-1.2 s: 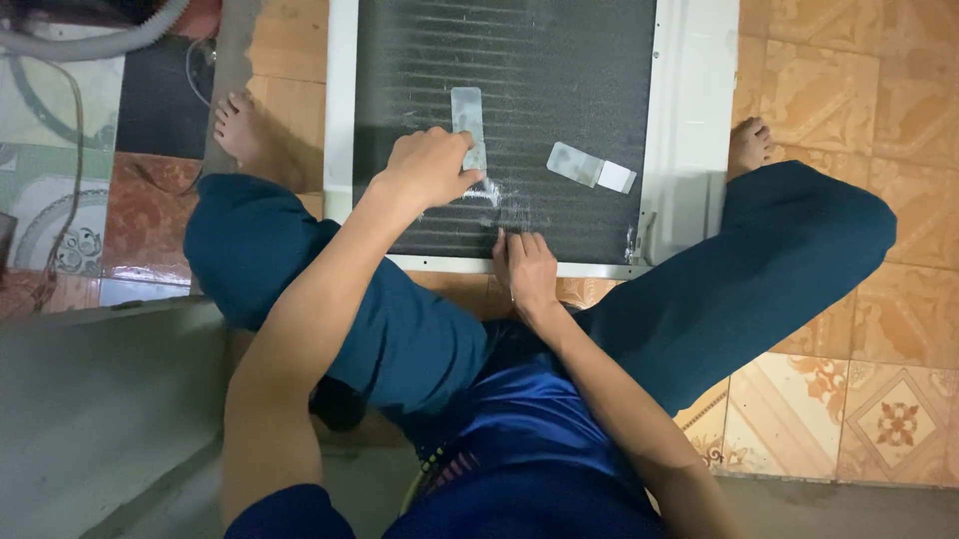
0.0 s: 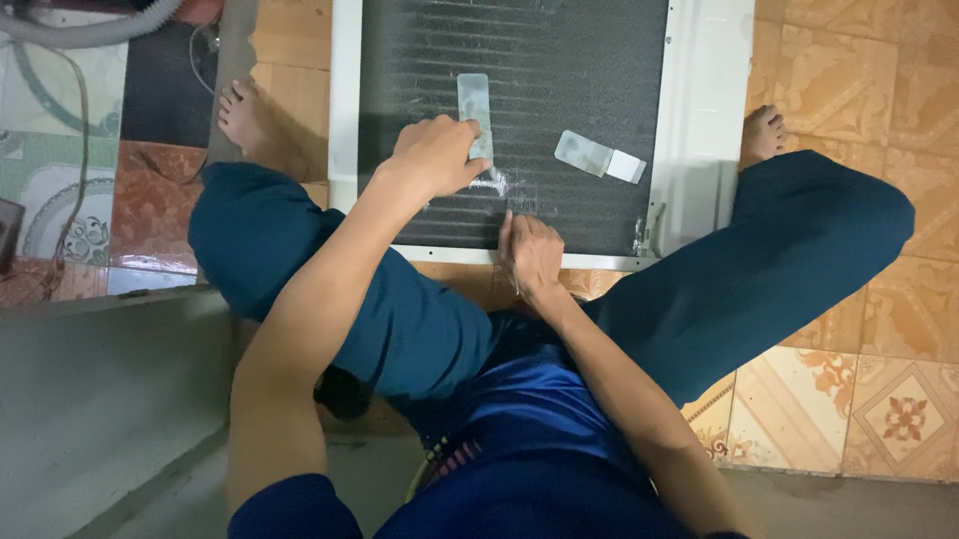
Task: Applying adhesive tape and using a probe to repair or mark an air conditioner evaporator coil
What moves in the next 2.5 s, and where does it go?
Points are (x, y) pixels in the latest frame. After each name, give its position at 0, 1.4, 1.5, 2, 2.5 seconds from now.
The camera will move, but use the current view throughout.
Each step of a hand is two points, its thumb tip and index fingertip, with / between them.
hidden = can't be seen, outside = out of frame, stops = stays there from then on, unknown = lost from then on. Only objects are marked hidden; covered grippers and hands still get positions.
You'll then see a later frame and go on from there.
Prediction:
thin metal probe: (512, 256) (511, 253) (511, 249) (523, 247) (566, 255)
left hand: (478, 162)/(471, 138) (478, 165)/(469, 142) (478, 165)/(469, 143) (476, 167)/(468, 145) (509, 232)/(510, 227)
right hand: (507, 215)/(513, 237) (505, 217)/(516, 236) (504, 215)/(516, 235) (512, 213)/(512, 209) (524, 230)/(519, 235)

